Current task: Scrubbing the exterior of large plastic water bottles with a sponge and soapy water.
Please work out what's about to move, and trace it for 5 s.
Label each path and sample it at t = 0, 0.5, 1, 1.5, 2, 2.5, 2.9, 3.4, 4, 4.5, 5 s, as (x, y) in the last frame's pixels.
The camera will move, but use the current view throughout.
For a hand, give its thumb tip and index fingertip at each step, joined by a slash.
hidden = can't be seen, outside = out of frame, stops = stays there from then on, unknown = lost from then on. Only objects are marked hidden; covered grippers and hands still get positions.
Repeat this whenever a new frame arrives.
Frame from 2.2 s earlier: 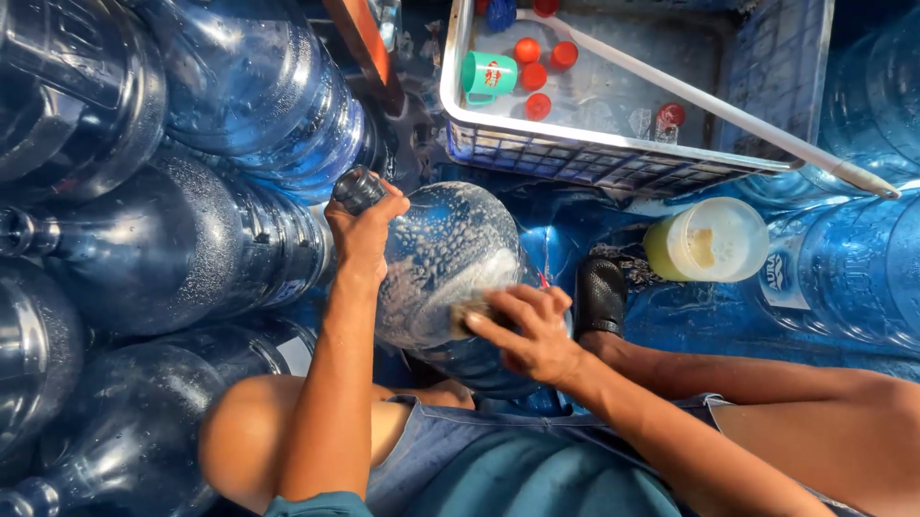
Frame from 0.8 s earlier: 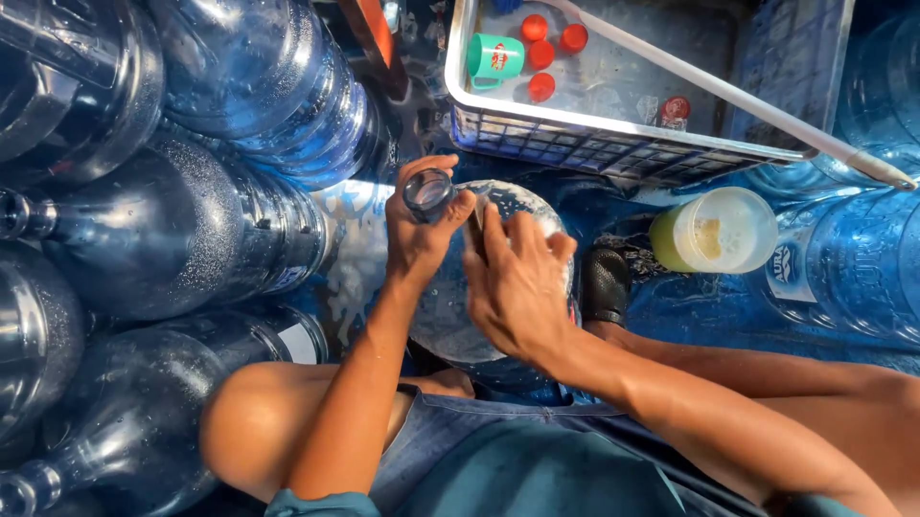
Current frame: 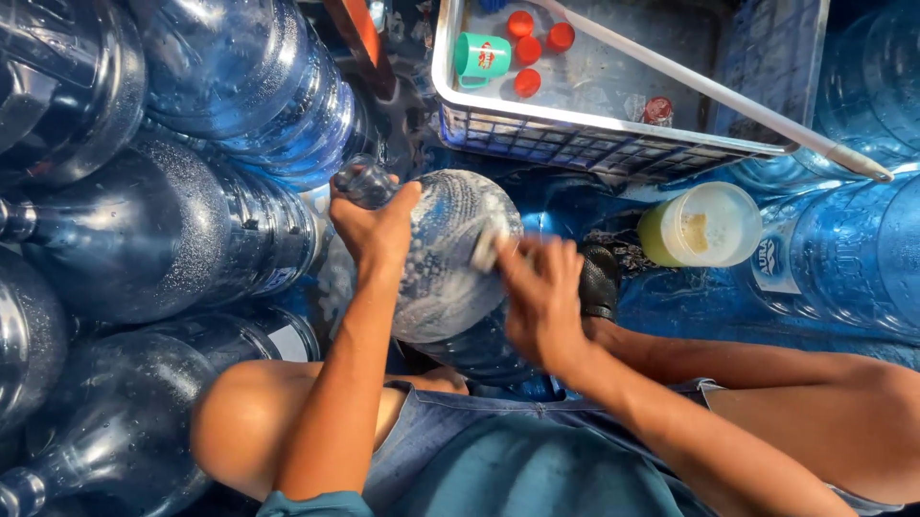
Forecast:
large clear blue water bottle with red Vit label: (453, 269) (457, 267) (461, 268) (459, 266) (466, 265) (483, 252) (481, 249) (474, 265) (454, 250) stops
small soapy scrubbing sponge: (490, 246) (490, 306) (521, 231) (469, 304) (542, 228) (696, 225) (517, 251) (455, 165) (465, 273) (491, 263) (516, 184)
left hand: (421, 186)/(381, 170) (410, 188)/(382, 177) (414, 202)/(391, 181) (430, 213)/(402, 182) (428, 214)/(399, 181) (442, 217)/(418, 158) (447, 165)/(427, 156) (441, 175)/(421, 163) (395, 168)/(368, 161) (394, 171)/(368, 165) (400, 178)/(375, 167)
right hand: (522, 272)/(509, 231) (504, 306)/(484, 287) (535, 268)/(530, 235) (522, 296)/(483, 270) (570, 267)/(545, 242) (688, 231)/(695, 218) (554, 268)/(551, 236) (467, 188)/(450, 176) (501, 275)/(486, 252) (503, 285)/(476, 270) (529, 217)/(523, 183)

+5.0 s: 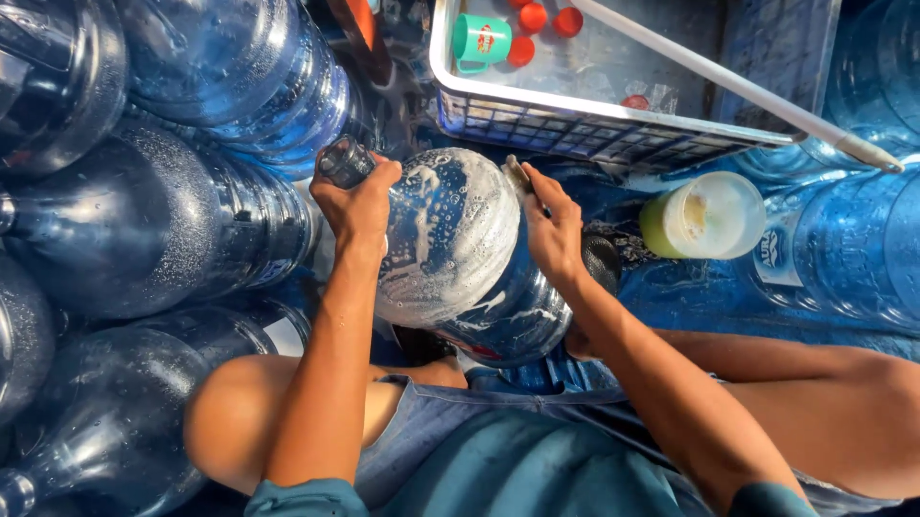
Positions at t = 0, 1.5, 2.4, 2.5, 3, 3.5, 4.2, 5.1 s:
large clear blue water bottle with red Vit label: (460, 250) (470, 234) (462, 220) (462, 224) (461, 219) (462, 213) (458, 231) (466, 227)
small soapy scrubbing sponge: (517, 178) (558, 236) (494, 272) (558, 255) (548, 274) (501, 260) (575, 215) (577, 246)
left hand: (398, 171)/(372, 160) (368, 191)/(330, 212) (350, 180)/(316, 202) (344, 181)/(318, 205) (333, 179)/(312, 212) (342, 182)/(315, 213) (347, 192)/(319, 211) (349, 200)/(317, 221)
right hand: (531, 212)/(525, 177) (541, 256)/(551, 216) (500, 294)/(510, 261) (525, 286)/(532, 259) (537, 305)/(541, 270) (512, 291)/(520, 249) (556, 241)/(561, 204) (557, 272)/(573, 234)

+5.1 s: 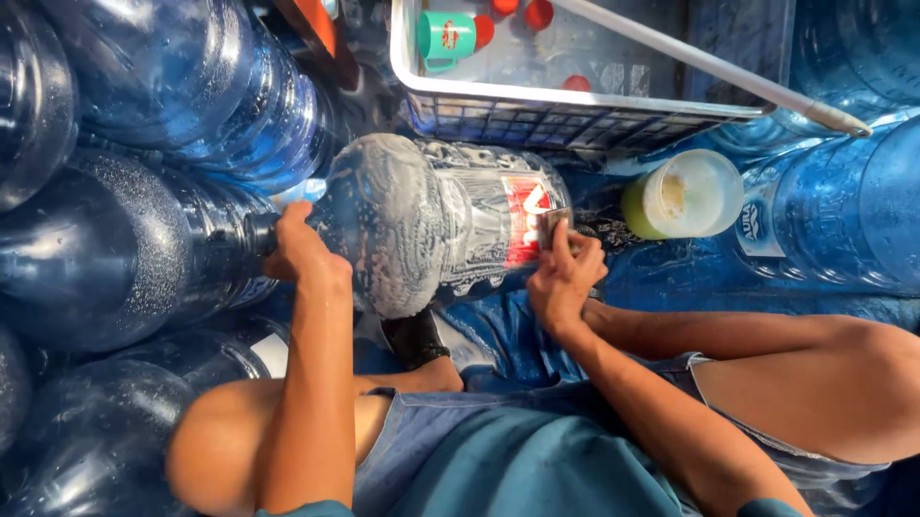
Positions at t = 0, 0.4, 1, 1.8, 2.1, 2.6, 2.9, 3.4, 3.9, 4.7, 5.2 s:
large clear blue water bottle with red Vit label: (438, 221) (436, 210) (436, 230) (445, 218) (436, 218) (440, 227) (446, 248) (429, 233) (418, 231) (423, 230) (427, 240)
small soapy scrubbing sponge: (553, 230) (549, 209) (677, 200) (557, 180) (481, 216) (496, 199) (464, 157) (461, 192) (492, 207) (473, 267) (476, 177)
left hand: (313, 205)/(285, 230) (311, 199)/(285, 226) (325, 209)/(288, 231) (325, 192)/(296, 212) (313, 186)/(290, 210) (339, 204)/(311, 209) (355, 210)/(328, 199) (316, 210)/(288, 196) (311, 180)/(271, 173) (321, 186)/(289, 187) (341, 198)/(310, 188)
right hand: (537, 258)/(549, 218) (537, 242)/(542, 206) (674, 203)/(688, 203) (552, 204)/(563, 175) (490, 235)/(497, 204) (500, 233)/(507, 193) (473, 163)/(476, 162) (491, 220)/(484, 185) (494, 243)/(482, 212) (460, 271)/(470, 232) (482, 209)/(473, 189)

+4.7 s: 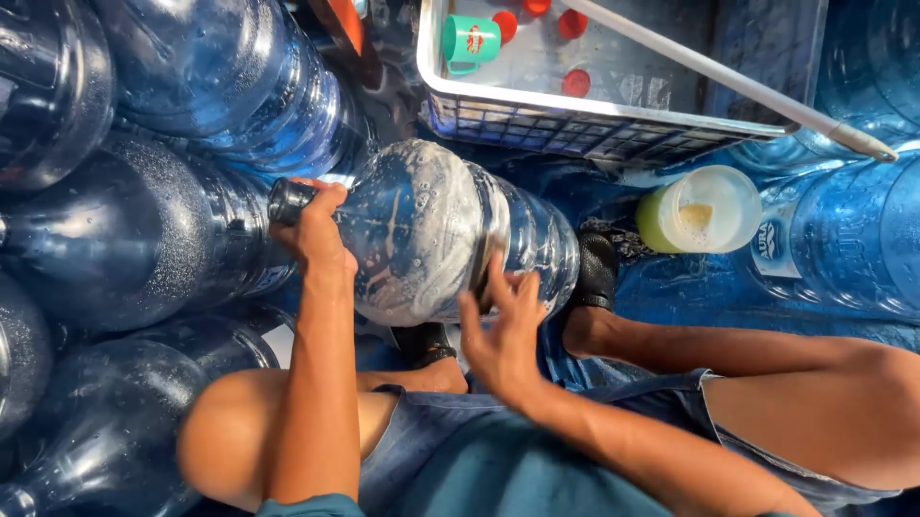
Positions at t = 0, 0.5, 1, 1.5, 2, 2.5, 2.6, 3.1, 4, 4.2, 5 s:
large clear blue water bottle with red Vit label: (441, 237) (445, 247) (444, 234) (439, 232) (435, 247) (431, 254) (429, 258) (443, 250) (431, 254) (437, 264) (430, 272)
small soapy scrubbing sponge: (489, 276) (496, 188) (524, 203) (494, 241) (493, 253) (493, 252) (493, 264) (514, 198) (502, 224) (489, 194) (477, 201)
left hand: (346, 188)/(315, 188) (365, 201)/(336, 190) (362, 229)/(322, 194) (346, 179)/(308, 180) (349, 197)/(320, 192) (352, 203)/(320, 190) (351, 200)/(321, 187) (362, 236)/(324, 203) (354, 211)/(316, 195) (369, 214)/(334, 193) (348, 201)/(320, 191)
right hand: (476, 279)/(488, 242) (500, 220)/(493, 199) (523, 243)/(522, 204) (501, 261)/(503, 218) (479, 269)/(495, 230) (509, 269)/(503, 227) (507, 283)/(503, 244) (519, 250)/(523, 209) (504, 265)/(504, 221) (501, 231)/(493, 196) (501, 225)/(486, 189)

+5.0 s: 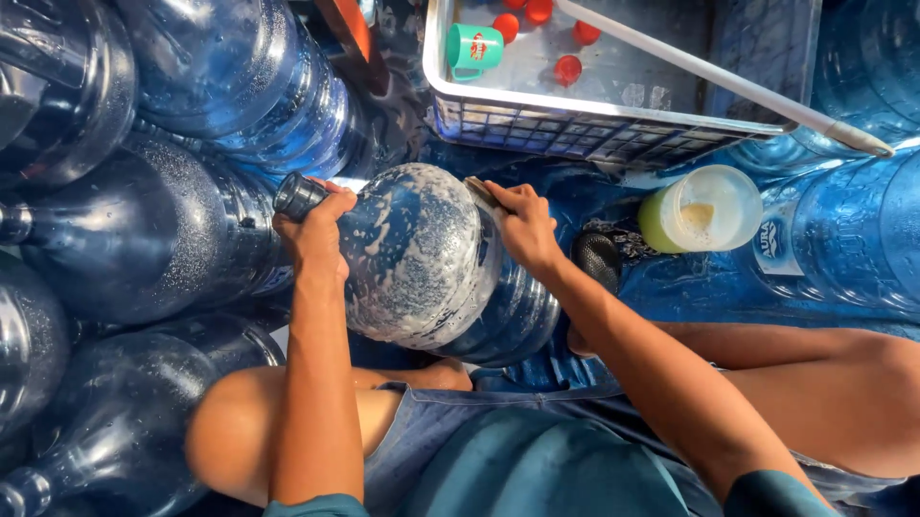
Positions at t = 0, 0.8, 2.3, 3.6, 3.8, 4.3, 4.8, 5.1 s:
large clear blue water bottle with red Vit label: (436, 263) (428, 256) (433, 257) (443, 248) (455, 237) (463, 223) (460, 233) (446, 231)
small soapy scrubbing sponge: (482, 194) (481, 214) (520, 247) (563, 228) (710, 194) (595, 188) (520, 177) (550, 225)
left hand: (356, 192)/(329, 182) (344, 197)/(300, 210) (349, 199)/(320, 190) (361, 182)/(315, 185) (369, 174)/(329, 179) (376, 181)/(347, 172) (384, 191)/(355, 176) (357, 188)/(329, 177)
right hand: (505, 218)/(490, 183) (474, 240)/(477, 224) (521, 265)/(521, 229) (589, 238)/(565, 205) (704, 211)/(698, 191) (623, 208)/(618, 188) (539, 200)/(529, 181) (549, 257)/(548, 215)

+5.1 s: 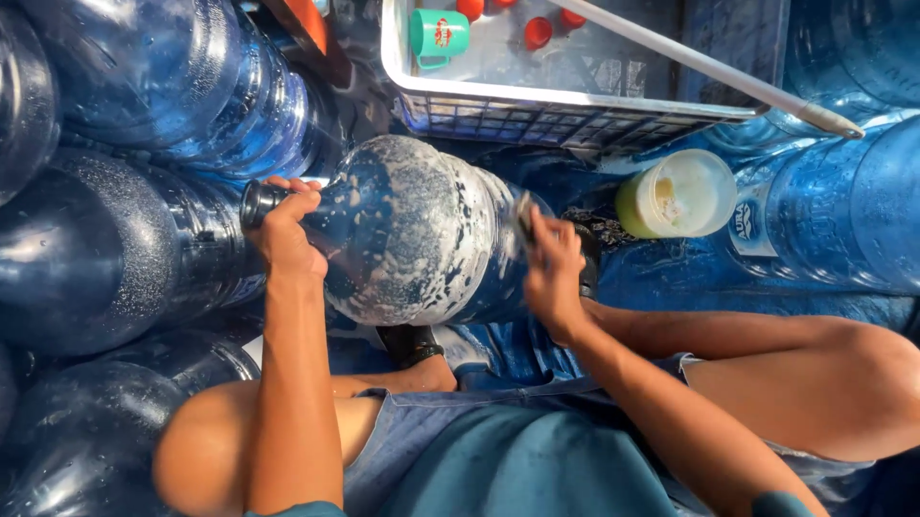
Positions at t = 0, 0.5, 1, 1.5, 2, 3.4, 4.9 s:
large clear blue water bottle with red Vit label: (417, 233) (413, 255) (412, 242) (424, 244) (427, 238) (427, 239) (435, 252)
small soapy scrubbing sponge: (525, 221) (479, 210) (482, 199) (504, 262) (501, 256) (500, 200) (506, 242)
left hand: (318, 194)/(286, 184) (319, 211)/(284, 208) (305, 198)/(268, 215) (321, 191)/(289, 196) (308, 188)/(264, 213) (328, 197)/(281, 208) (324, 211)/(299, 210)
right hand: (525, 253)/(522, 211) (502, 237)/(484, 199) (510, 240)/(497, 202) (490, 278)/(510, 235) (507, 269)/(510, 234) (503, 228)/(500, 211) (505, 258)/(501, 233)

